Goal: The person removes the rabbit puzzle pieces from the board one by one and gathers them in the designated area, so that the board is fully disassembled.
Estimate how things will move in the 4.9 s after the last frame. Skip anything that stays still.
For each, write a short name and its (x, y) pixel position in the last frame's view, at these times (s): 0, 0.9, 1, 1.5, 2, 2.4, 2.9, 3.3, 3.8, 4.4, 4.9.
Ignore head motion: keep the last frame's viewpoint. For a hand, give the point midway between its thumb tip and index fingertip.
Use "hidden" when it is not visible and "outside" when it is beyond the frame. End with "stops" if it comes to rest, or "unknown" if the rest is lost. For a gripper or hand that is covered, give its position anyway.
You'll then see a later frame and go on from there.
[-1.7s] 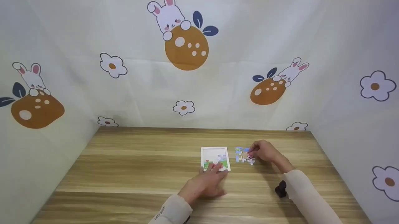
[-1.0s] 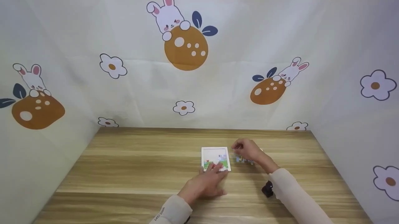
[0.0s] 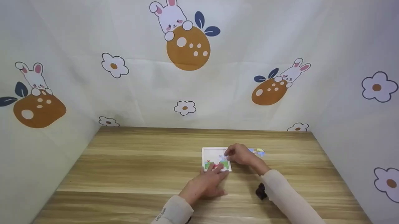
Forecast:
blue and white puzzle piece: (223, 158) (223, 156) (223, 154) (238, 152) (254, 153) (262, 158) (263, 160) (262, 161) hidden hidden (262, 161)
right hand: (224, 159) (225, 156) (226, 154) (240, 151) (255, 153) (263, 158) (263, 161) (263, 163) (255, 156) (230, 152) (214, 152)

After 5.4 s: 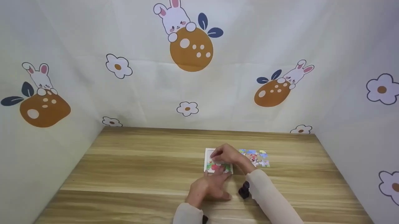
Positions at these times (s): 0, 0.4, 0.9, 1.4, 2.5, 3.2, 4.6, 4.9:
green corner puzzle piece with orange spot: (209, 166) (209, 166) (210, 166) (214, 160) (244, 168) (244, 170) stops
right hand: (210, 160) (210, 162) (209, 162) (214, 156) (242, 164) (241, 165) (224, 161) (222, 165)

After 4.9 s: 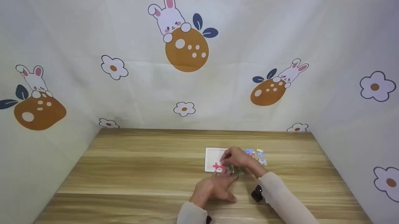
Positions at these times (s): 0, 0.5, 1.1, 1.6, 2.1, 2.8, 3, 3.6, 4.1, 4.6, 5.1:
red and white puzzle piece: (218, 167) (218, 167) (224, 155) (244, 161) (251, 169) (248, 171) stops
green corner puzzle piece with red edge: (229, 168) (229, 168) (229, 168) (229, 168) (229, 168) (229, 168) (229, 168) (229, 168) (227, 165) (230, 162) (260, 158)
right hand: (219, 164) (219, 166) (225, 155) (246, 159) (254, 168) (243, 164) (236, 163) (227, 165) (225, 167) (229, 160) (254, 162)

